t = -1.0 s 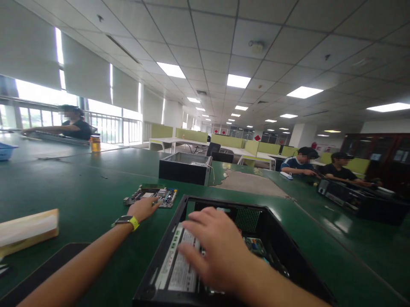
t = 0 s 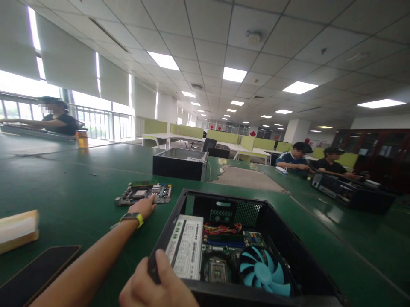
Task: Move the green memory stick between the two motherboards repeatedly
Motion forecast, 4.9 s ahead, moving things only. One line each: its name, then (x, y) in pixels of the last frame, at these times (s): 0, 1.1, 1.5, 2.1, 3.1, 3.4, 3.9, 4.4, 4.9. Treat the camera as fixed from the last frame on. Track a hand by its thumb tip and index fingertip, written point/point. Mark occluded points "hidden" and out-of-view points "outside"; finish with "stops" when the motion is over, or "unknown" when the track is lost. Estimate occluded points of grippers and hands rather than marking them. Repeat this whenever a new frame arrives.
open black computer case with blue fan: (237, 252) (317, 220) stops
bare motherboard: (144, 194) (144, 194) (148, 195) (182, 228) (217, 268) (218, 269) stops
green memory stick: (142, 187) (142, 186) (148, 187) (183, 208) (215, 232) (217, 232) (217, 229) (215, 229) (215, 233)
left hand: (155, 204)/(155, 196) (153, 203)/(155, 195) (151, 199)/(155, 198) (189, 243)/(191, 239) (200, 235)/(201, 228) (203, 237)/(204, 225) (204, 235)/(204, 222) (198, 229)/(200, 226) (199, 231)/(199, 231)
right hand: outside/(135, 290) (272, 213)/(275, 207) (273, 214)/(278, 209) (255, 210)/(264, 201) (226, 242)/(232, 233) (227, 240)/(234, 232) (228, 239)/(232, 227) (232, 237)/(233, 228) (232, 237)/(231, 231)

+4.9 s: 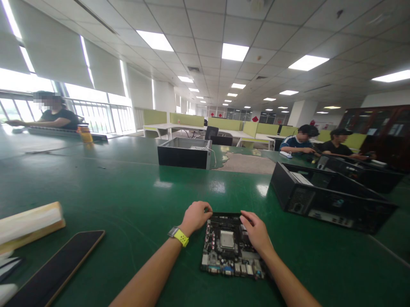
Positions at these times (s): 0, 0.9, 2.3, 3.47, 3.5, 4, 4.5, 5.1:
bare motherboard: (232, 246) (232, 246) (232, 246) (232, 246) (232, 246) (230, 242) (230, 243) (195, 210)
green memory stick: (227, 215) (227, 216) (227, 217) (227, 217) (227, 217) (210, 251) (213, 260) (179, 243)
left hand: (211, 213)/(211, 214) (211, 215)/(212, 214) (211, 215)/(213, 213) (211, 218)/(213, 214) (211, 218)/(213, 214) (265, 270)/(255, 256) (265, 279)/(258, 266) (213, 219)/(210, 216)
right hand: (243, 218)/(241, 212) (246, 214)/(241, 212) (245, 215)/(241, 214) (244, 216)/(241, 213) (244, 216)/(241, 213) (245, 214)/(242, 213) (248, 212)/(244, 210) (256, 207)/(252, 204)

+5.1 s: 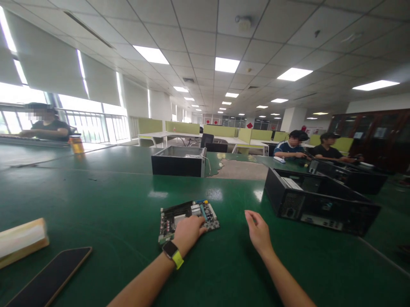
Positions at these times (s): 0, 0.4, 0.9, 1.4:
bare motherboard: (188, 221) (150, 208) (137, 204) (139, 205)
green memory stick: (171, 257) (151, 247) (129, 237) (141, 248)
left hand: (206, 229)/(203, 226) (166, 211)/(166, 208) (165, 216)/(166, 212) (185, 228)/(182, 225)
right hand: (249, 215)/(245, 212) (254, 210)/(254, 208) (276, 184)/(287, 177) (281, 189)/(290, 186)

